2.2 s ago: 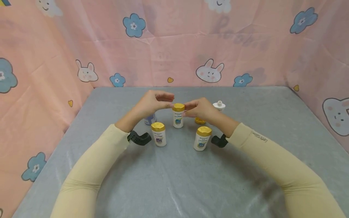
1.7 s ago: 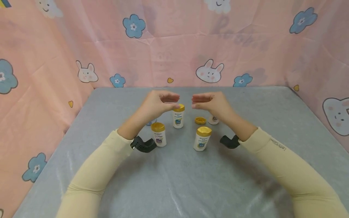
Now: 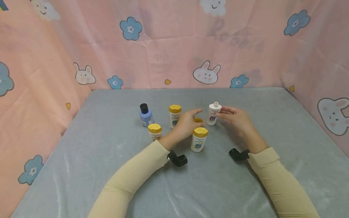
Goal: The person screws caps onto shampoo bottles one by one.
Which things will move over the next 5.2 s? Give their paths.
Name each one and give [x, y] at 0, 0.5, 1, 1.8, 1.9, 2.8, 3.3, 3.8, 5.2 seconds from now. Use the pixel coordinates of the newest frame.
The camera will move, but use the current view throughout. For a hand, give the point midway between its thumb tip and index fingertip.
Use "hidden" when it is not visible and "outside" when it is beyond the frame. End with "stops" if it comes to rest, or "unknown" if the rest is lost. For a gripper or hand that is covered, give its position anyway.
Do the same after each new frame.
white shampoo bottle with purple label: [213, 114] [213, 114] [213, 115] [213, 115] [213, 115] [218, 110] [215, 112] [210, 113] [200, 130]
gold bottle cap: [198, 121] [198, 121] [198, 122] [200, 121] [200, 119] [192, 111] [182, 111] [178, 111] [175, 114]
left hand: [208, 117] [205, 118] [204, 121] [207, 120] [207, 119] [200, 112] [190, 112] [186, 112] [179, 116]
right hand: [222, 109] [219, 111] [217, 111] [217, 112] [217, 112] [221, 107] [218, 108] [213, 110] [203, 126]

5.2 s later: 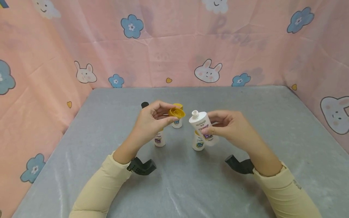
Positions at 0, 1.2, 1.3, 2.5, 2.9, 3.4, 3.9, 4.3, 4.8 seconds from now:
white shampoo bottle with purple label: [204, 129] [200, 133] [199, 134] [199, 137] stops
gold bottle cap: [177, 113] [178, 118] [180, 120] [182, 127] stops
left hand: [181, 115] [181, 118] [183, 119] [186, 126] [186, 127] [179, 115] [187, 123] [189, 125] [187, 121]
right hand: [205, 125] [198, 130] [197, 132] [195, 135] stops

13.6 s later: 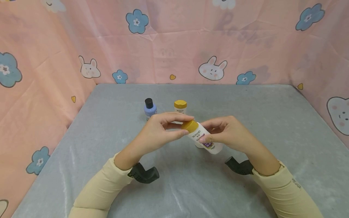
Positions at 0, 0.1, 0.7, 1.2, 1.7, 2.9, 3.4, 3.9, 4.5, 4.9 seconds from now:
white shampoo bottle with purple label: [205, 138] [205, 138] [206, 139] [206, 143] [207, 147] [204, 135] [204, 137] [205, 135] [203, 136] [202, 137]
gold bottle cap: [190, 126] [190, 126] [191, 127] [191, 129] [193, 132] [189, 120] stops

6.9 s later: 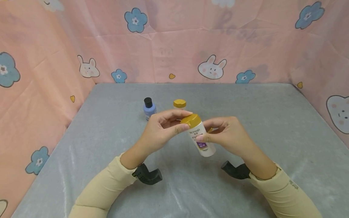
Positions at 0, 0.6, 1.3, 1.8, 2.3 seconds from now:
white shampoo bottle with purple label: [202, 139] [202, 143] [213, 111] [217, 102] [213, 111]
gold bottle cap: [191, 121] [192, 125] [210, 91] [217, 88] [215, 99]
left hand: [194, 121] [195, 123] [210, 98] [218, 93] [217, 101]
right hand: [201, 133] [201, 136] [216, 103] [221, 97] [219, 105]

